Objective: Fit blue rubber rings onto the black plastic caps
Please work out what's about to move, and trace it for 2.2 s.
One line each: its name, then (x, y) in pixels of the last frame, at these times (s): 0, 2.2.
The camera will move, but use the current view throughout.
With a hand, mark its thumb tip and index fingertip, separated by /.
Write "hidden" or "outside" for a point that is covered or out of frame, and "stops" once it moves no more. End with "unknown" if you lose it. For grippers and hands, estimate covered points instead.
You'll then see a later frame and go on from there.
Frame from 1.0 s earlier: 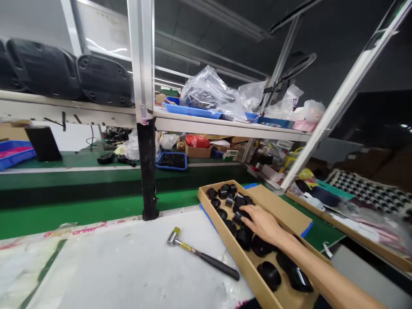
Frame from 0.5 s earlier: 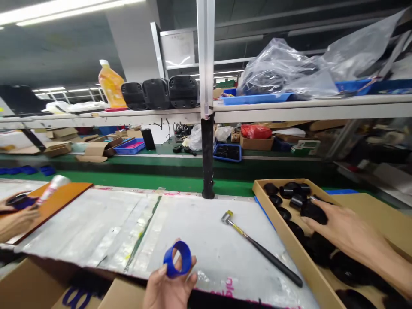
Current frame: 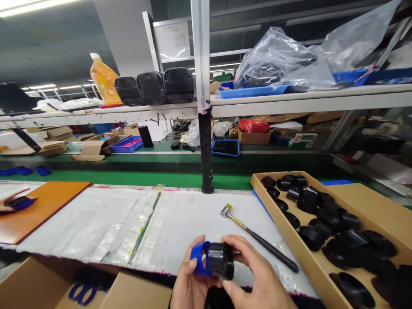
left hand: (198, 256)/(202, 238) (216, 213)/(216, 205)
right hand: (234, 279)/(223, 241) (213, 211)/(206, 203)

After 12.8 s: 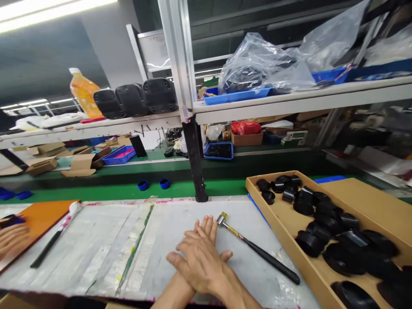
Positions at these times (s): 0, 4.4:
left hand: (228, 249)/(217, 219) (153, 277)/(161, 260)

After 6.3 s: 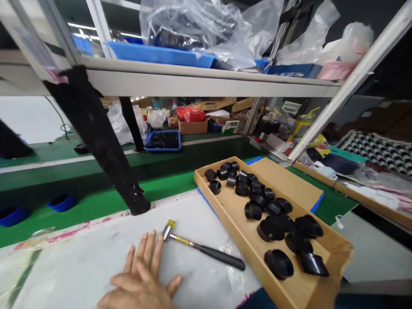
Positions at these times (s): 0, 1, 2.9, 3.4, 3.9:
blue rubber ring: hidden (101, 224) (84, 213) stops
black plastic cap: hidden (93, 221) (84, 207) stops
black plastic cap: hidden (269, 228) hidden hidden outside
left hand: (180, 271)/(160, 236) (105, 223)/(96, 213) unknown

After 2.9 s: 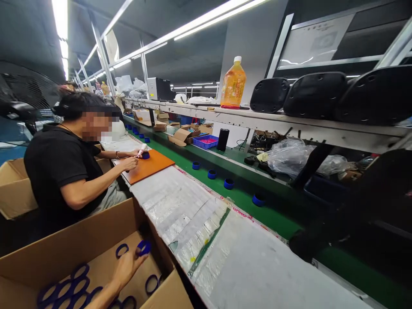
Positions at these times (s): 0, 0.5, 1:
blue rubber ring: (144, 249) (200, 302) hidden
left hand: (151, 253)/(141, 258) (196, 295)/(201, 285) unknown

